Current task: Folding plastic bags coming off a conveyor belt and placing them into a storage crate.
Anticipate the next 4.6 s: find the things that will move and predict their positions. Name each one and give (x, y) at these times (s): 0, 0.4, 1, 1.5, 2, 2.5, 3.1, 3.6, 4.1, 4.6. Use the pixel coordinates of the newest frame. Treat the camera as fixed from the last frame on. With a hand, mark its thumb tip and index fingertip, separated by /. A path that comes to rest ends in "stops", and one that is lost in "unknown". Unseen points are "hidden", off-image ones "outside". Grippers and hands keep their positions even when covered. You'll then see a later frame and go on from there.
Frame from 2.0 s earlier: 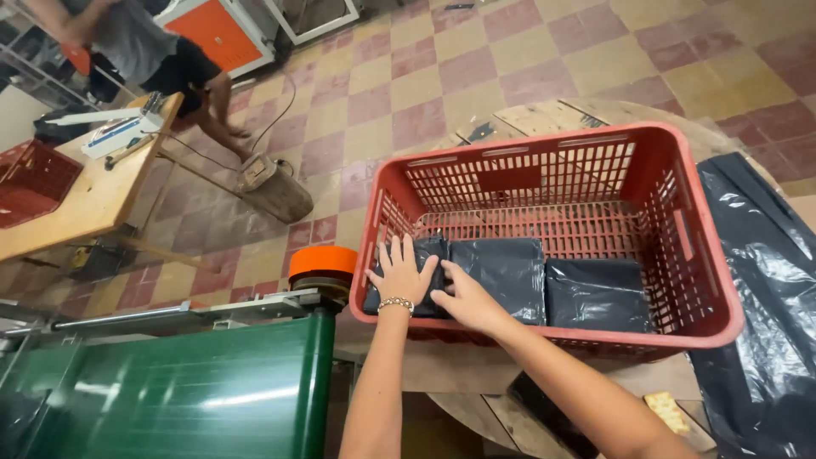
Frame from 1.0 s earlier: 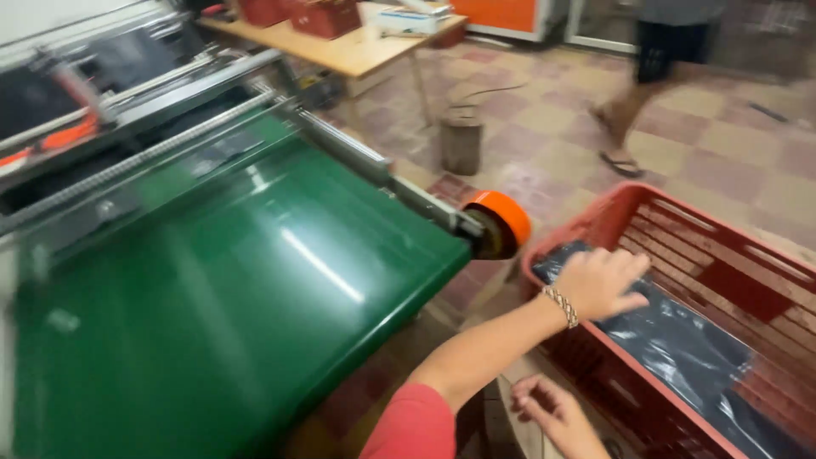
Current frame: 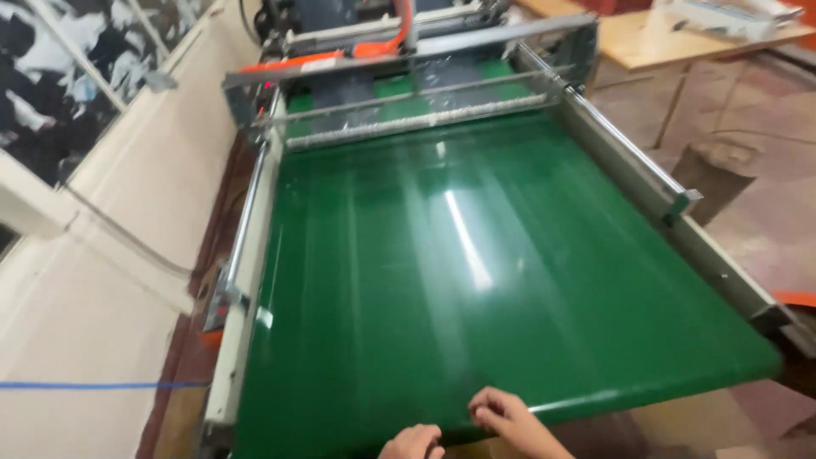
black plastic bag: (344, 105) (344, 105) (344, 105) (353, 291) (350, 299) (368, 320) (377, 309) (375, 312) (374, 340) (374, 328)
left hand: (439, 450)/(438, 438) (419, 438)/(419, 425) (444, 412)/(425, 386) (434, 434)/(403, 385) (407, 393)/(395, 381) (304, 438)/(310, 425) (317, 267)/(312, 270) (336, 285)/(353, 292) (294, 332)/(305, 327) (322, 365)/(322, 363)
right hand: (477, 414)/(473, 413) (463, 343)/(459, 343) (458, 320)/(457, 307) (435, 369)/(431, 353) (413, 364)/(404, 363) (454, 390)/(433, 385) (410, 262)/(418, 260) (397, 261)/(401, 252) (425, 348)/(413, 342) (390, 359)/(375, 338)

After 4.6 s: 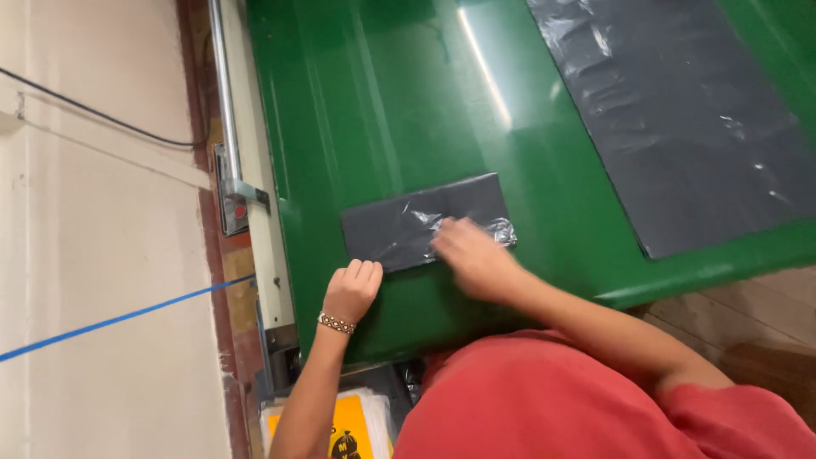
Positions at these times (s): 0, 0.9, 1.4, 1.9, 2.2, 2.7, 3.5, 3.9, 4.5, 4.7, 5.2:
black plastic bag: (427, 223) (441, 229) stops
black plastic bag: (676, 115) (676, 115) (657, 113) (692, 111) (676, 162) (613, 149) (637, 157) (621, 171) (668, 179) (648, 178) (692, 174)
left hand: (376, 271)/(375, 269) (420, 219)/(402, 224) (687, 282)/(685, 234) (649, 249)/(651, 245) (629, 233)/(619, 228) (547, 90)/(533, 94) (534, 121)/(590, 122) (543, 177)/(515, 167) (676, 200)/(652, 203) (616, 127)/(612, 165) (669, 149)/(662, 140)
right hand: (457, 263)/(436, 242) (506, 241)/(492, 242) (763, 197)/(805, 202) outside (815, 207)/(792, 188) (672, 62)/(682, 58) (719, 101)/(715, 98) (722, 178)/(718, 172) (650, 240)/(636, 226) (676, 223)/(662, 218) (703, 197)/(703, 195)

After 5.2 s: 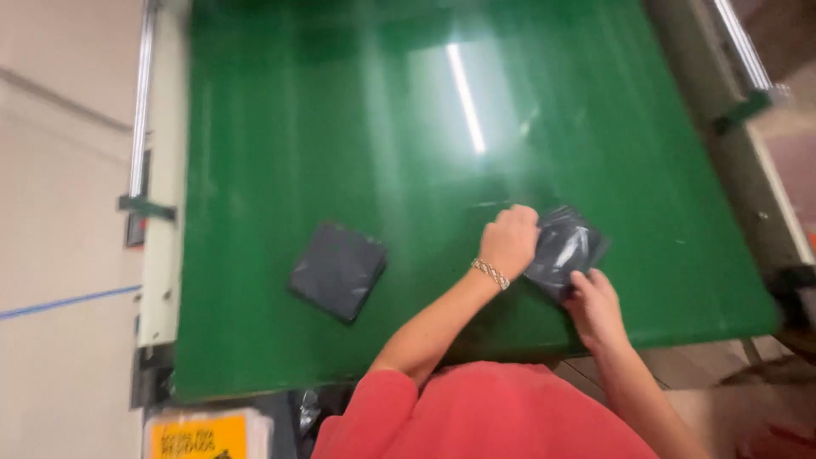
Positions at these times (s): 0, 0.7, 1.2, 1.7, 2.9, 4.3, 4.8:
black plastic bag: (337, 270) (337, 279) (343, 285) outside hidden hidden hidden
black plastic bag: (564, 252) (344, 268) (348, 278) outside outside hidden hidden
left hand: (537, 230)/(532, 221) (318, 251)/(303, 245) (338, 258)/(325, 250) outside/(572, 455) outside outside (368, 437)/(376, 421)
right hand: (574, 275)/(576, 272) (355, 276)/(374, 257) (360, 279)/(383, 240) outside outside unknown

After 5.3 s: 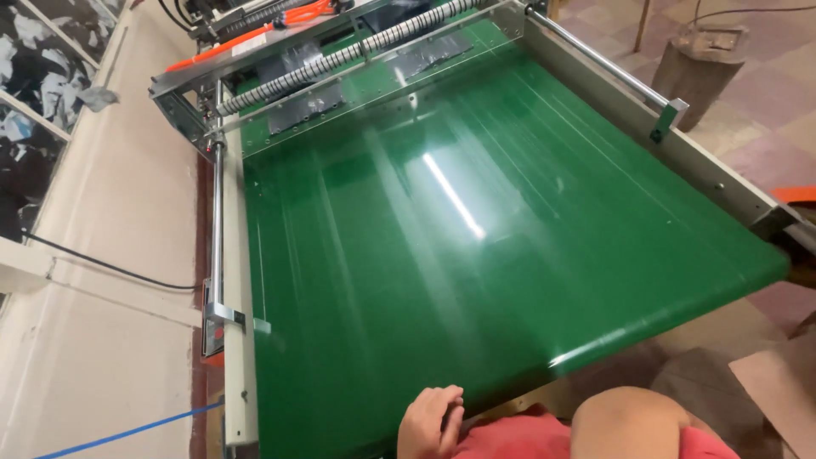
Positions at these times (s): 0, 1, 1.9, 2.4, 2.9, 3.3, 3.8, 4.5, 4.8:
black plastic bag: (303, 99) (303, 99) (303, 99) (303, 99) (303, 99) (303, 99) (350, 303) stops
left hand: (458, 406)/(461, 394) (554, 351)/(512, 294) (469, 394)/(450, 336) (422, 419)/(409, 374) (414, 423)/(405, 391) (429, 417)/(405, 376) (451, 412)/(423, 377) (407, 385)/(409, 381) (410, 387)/(408, 378)
right hand: outside (509, 276)/(485, 261) (420, 344)/(434, 373) (453, 321)/(444, 320) (454, 316)/(451, 309) (453, 325)/(453, 316) (448, 348)/(455, 349) (432, 357)/(444, 348) (434, 362)/(444, 355)

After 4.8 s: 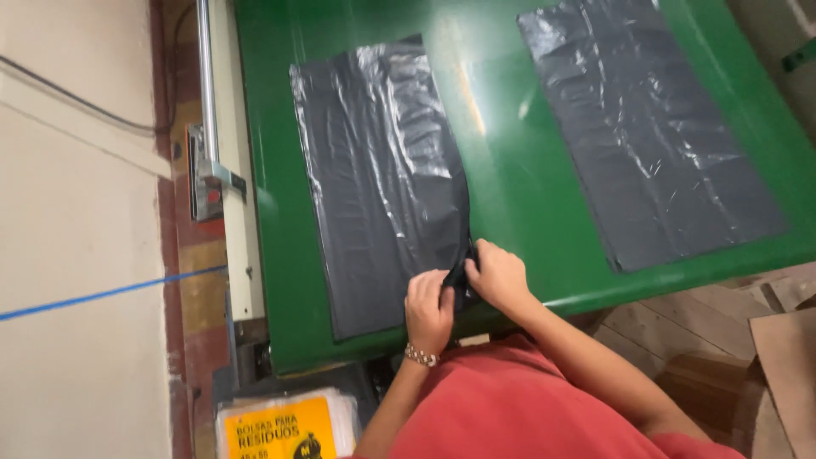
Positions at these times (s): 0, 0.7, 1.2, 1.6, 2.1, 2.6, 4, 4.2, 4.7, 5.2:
black plastic bag: (383, 189) (402, 205) (417, 201) (407, 195) (407, 196) (405, 216) (417, 246) (417, 231) (412, 227) (416, 234)
black plastic bag: (648, 134) (648, 134) (648, 134) (648, 134) (648, 134) (648, 134) (648, 134) (648, 134) (648, 134) (627, 138)
left hand: (455, 289)/(451, 279) (351, 343)/(366, 319) (347, 233)/(345, 225) (336, 142)/(327, 142) (372, 159)/(376, 166) (298, 201)/(335, 196) (403, 235)/(414, 257) (387, 220)/(389, 227) (504, 231)/(498, 210) (662, 287)/(639, 240)
right hand: (469, 264)/(480, 258) (488, 275)/(484, 264) (518, 208)/(521, 208) (454, 132)/(463, 130) (434, 127)/(438, 116) (468, 214)/(461, 213) (439, 282)/(432, 277) (451, 238)/(443, 237) (688, 211)/(701, 201) (738, 208)/(756, 205)

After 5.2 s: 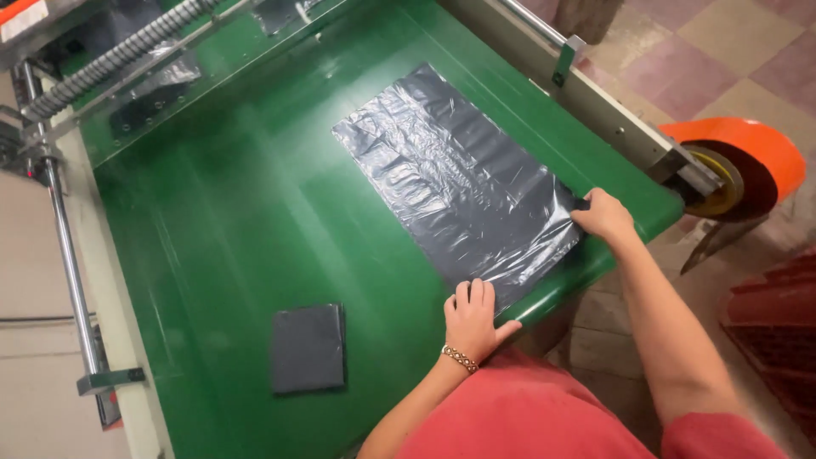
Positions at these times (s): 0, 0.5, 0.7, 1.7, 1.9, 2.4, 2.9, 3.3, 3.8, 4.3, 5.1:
black plastic bag: (462, 189) (465, 207) (453, 219) (441, 208) (436, 209) (440, 221) (445, 217) (457, 229) (473, 230) (465, 231) (331, 321)
left hand: (519, 323)/(486, 286) (472, 327)/(462, 325) (417, 287)/(417, 279) (368, 179)/(350, 172) (407, 184)/(409, 184) (347, 225)/(384, 216) (423, 277)/(409, 266) (457, 281)/(449, 284) (444, 216)/(432, 227) (432, 248)/(424, 242) (296, 326)/(270, 328)
right hand: (569, 217)/(586, 207) (585, 224)/(574, 219) (566, 218)/(535, 203) (443, 143)/(446, 114) (442, 137)/(444, 130) (503, 201)/(496, 197) (485, 219)/(472, 211) (454, 286)/(444, 273) (490, 231)/(487, 235) (467, 244)/(468, 227) (327, 329)/(334, 305)

